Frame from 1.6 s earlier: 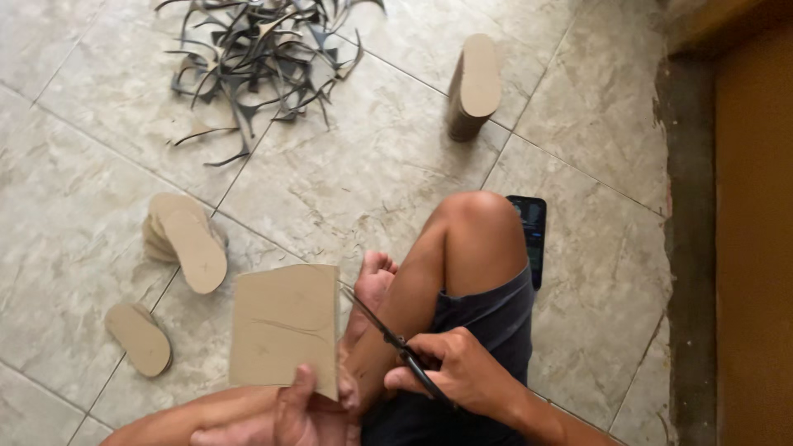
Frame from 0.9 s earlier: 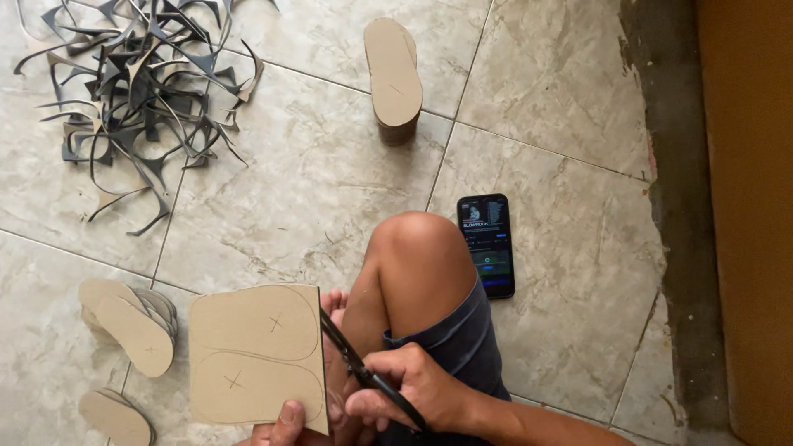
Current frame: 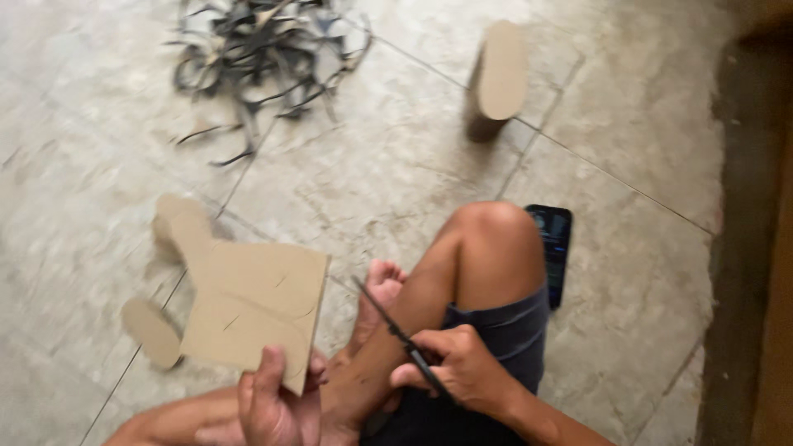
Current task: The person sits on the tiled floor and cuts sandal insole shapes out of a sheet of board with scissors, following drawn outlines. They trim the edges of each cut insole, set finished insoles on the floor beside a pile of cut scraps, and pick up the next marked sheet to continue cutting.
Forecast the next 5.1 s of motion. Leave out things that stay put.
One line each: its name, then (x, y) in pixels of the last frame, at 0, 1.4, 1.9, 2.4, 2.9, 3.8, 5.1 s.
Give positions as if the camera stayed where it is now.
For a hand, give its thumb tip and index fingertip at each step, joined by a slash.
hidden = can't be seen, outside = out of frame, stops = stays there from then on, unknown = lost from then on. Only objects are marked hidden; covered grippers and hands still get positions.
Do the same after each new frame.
black scissors: (405, 342) (365, 420) (382, 429) (387, 437) (399, 420) (395, 435) (393, 441)
tan and black insole board marked with X: (258, 310) (232, 379) (235, 422) (264, 410) (275, 424) outside outside
left hand: (268, 350)/(291, 355) (260, 441)/outside outside outside outside outside outside
right hand: (397, 380)/(411, 367) outside/(372, 421) outside/(378, 436) outside/(368, 438) outside/(391, 440) outside/(391, 440) outside

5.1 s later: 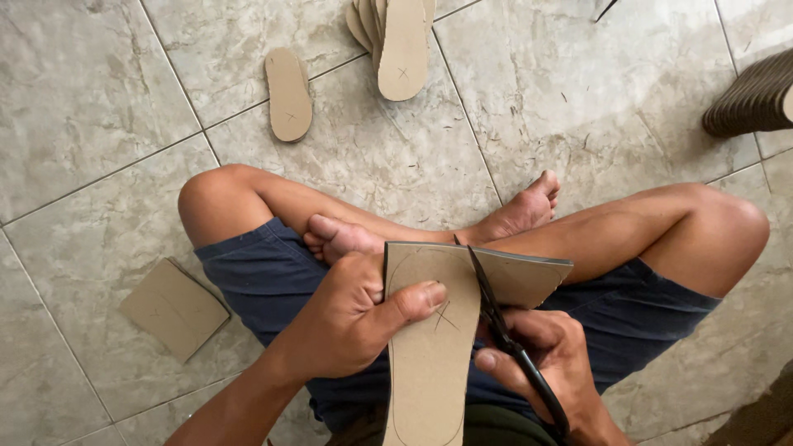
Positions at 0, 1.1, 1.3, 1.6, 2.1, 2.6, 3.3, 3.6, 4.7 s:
black scissors: (502, 332) (518, 317) (499, 327) (502, 337) (501, 333) (504, 336) (494, 342) (497, 344) (502, 359)
tan and black insole board marked with X: (431, 334) (405, 294) (386, 297) (388, 317) (383, 301) (380, 287) (378, 248) (387, 258) (431, 300)
tan and black board piece: (525, 278) (533, 277) (511, 285) (415, 231) (436, 209) (461, 208) (466, 241) stops
left hand: (437, 297)/(446, 314) (456, 287)/(472, 312) (442, 287)/(462, 301) (435, 294)/(454, 301) (438, 296)/(451, 301) (430, 295)/(435, 303) (404, 276)/(415, 261) (397, 267)/(406, 279) (434, 303)/(442, 303)
right hand: (478, 355)/(482, 339) (493, 356)/(485, 319) (476, 363)/(471, 325) (492, 377)/(471, 332) (495, 370)/(469, 329) (496, 375)/(469, 332) (493, 398)/(467, 351) (499, 387)/(474, 342) (470, 372)/(494, 365)

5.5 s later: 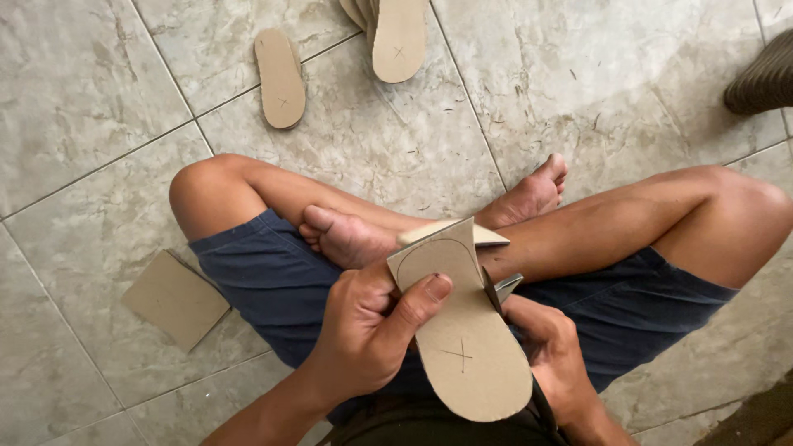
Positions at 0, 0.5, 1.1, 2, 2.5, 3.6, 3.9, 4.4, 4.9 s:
black scissors: (498, 304) (498, 302) (502, 336) (503, 337) (499, 333) (494, 288) (488, 278) (479, 269) (479, 268)
tan and black insole board marked with X: (461, 325) (468, 339) (454, 354) (437, 361) (419, 356) (398, 264) (385, 258) (393, 253) (394, 253)
left hand: (438, 286)/(450, 277) (448, 300)/(464, 288) (446, 304)/(466, 298) (446, 314)/(461, 319) (437, 313)/(455, 316) (421, 235)/(435, 253) (405, 233)/(417, 260) (439, 238)/(444, 278) (443, 242)/(442, 284)
right hand: (481, 361)/(490, 336) (482, 363)/(476, 326) (477, 353)/(478, 331) (479, 361)/(468, 322) (477, 365)/(483, 343) (473, 318)/(459, 292) (470, 316)/(460, 277) (459, 295)/(452, 257) (459, 292)/(451, 257)

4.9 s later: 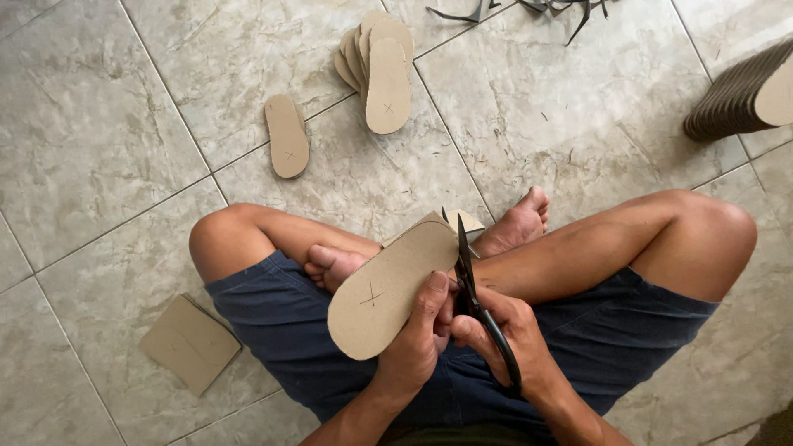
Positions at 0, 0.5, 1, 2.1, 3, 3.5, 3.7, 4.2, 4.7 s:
black scissors: (472, 299) (471, 298) (469, 298) (469, 297) (486, 317) (494, 314) (493, 315) (496, 318) (488, 321)
tan and black insole board marked with X: (392, 287) (393, 286) (390, 286) (392, 285) (393, 298) (407, 304) (404, 306) (397, 307) (373, 295)
left hand: (435, 275)/(438, 315) (432, 273)/(435, 313) (419, 267)/(428, 304) (429, 268)/(437, 300) (422, 284)/(437, 310) (470, 287)/(480, 314) (473, 291)/(482, 315) (459, 292)/(467, 314) (412, 278)/(418, 284)
right hand: (455, 322)/(446, 290) (455, 319)/(450, 310) (454, 319)/(449, 313) (453, 316)/(451, 316) (472, 360)/(457, 325) (489, 350)/(465, 314) (493, 353)/(463, 307) (496, 359)/(466, 306) (481, 362)/(458, 326)

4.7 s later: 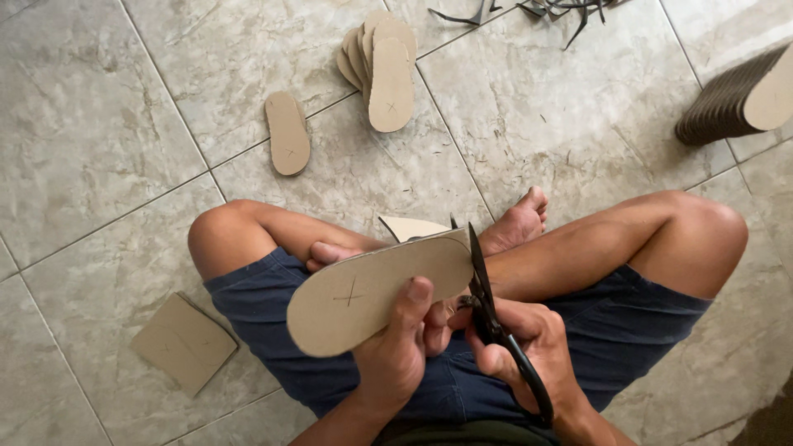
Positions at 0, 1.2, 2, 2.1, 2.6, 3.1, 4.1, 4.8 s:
black scissors: (489, 320) (498, 328) (500, 327) (498, 327) (499, 328) (501, 330) (510, 327) (543, 293)
tan and black insole board marked with X: (378, 292) (379, 283) (383, 278) (378, 276) (381, 271) (378, 271) (381, 274) (474, 303)
left hand: (418, 276)/(422, 282) (421, 282)/(415, 318) (422, 286)/(421, 303) (421, 285)/(418, 303) (420, 283)/(412, 297) (416, 285)/(413, 293) (417, 287)/(414, 302) (446, 295)/(469, 279)
right hand: (484, 359)/(459, 325) (501, 373)/(472, 326) (504, 370)/(471, 322) (502, 374)/(475, 328) (495, 372)/(476, 336) (496, 370)/(486, 344) (490, 352)/(506, 349) (507, 316)/(504, 311)

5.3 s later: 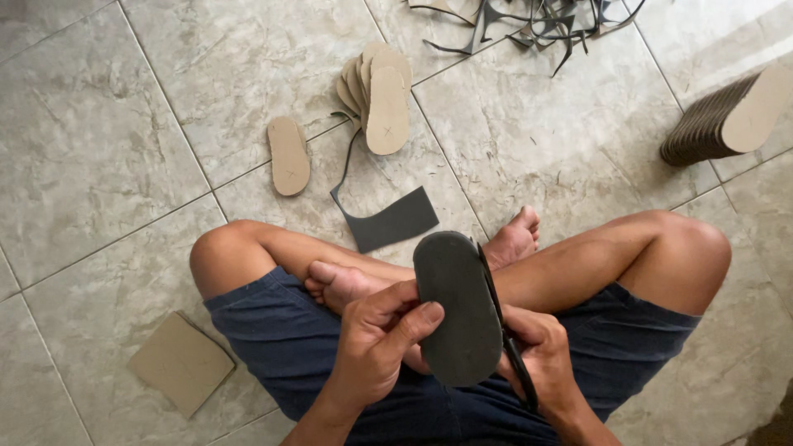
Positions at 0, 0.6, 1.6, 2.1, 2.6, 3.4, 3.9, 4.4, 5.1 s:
black scissors: (508, 334) (512, 329) (508, 359) (519, 373) (498, 318) (499, 313) (488, 333) (491, 316) (502, 358)
tan and black insole board marked with X: (457, 308) (398, 294) (389, 291) (389, 285) (431, 289) (425, 282) (409, 265) (438, 295) (449, 305)
left hand: (433, 312)/(447, 290) (395, 329)/(413, 312) (398, 327)/(419, 316) (408, 324)/(413, 302) (413, 296)/(421, 268) (406, 298)/(411, 273) (400, 292)/(398, 267) (414, 297)/(417, 261) (429, 292)/(440, 281)
right hand: (477, 344)/(482, 324) (498, 360)/(492, 347) (508, 411)/(499, 371) (493, 399)/(505, 374) (484, 341)/(482, 338) (486, 329)/(479, 332) (478, 359)/(474, 354) (474, 332)/(474, 334) (467, 341)/(466, 336)

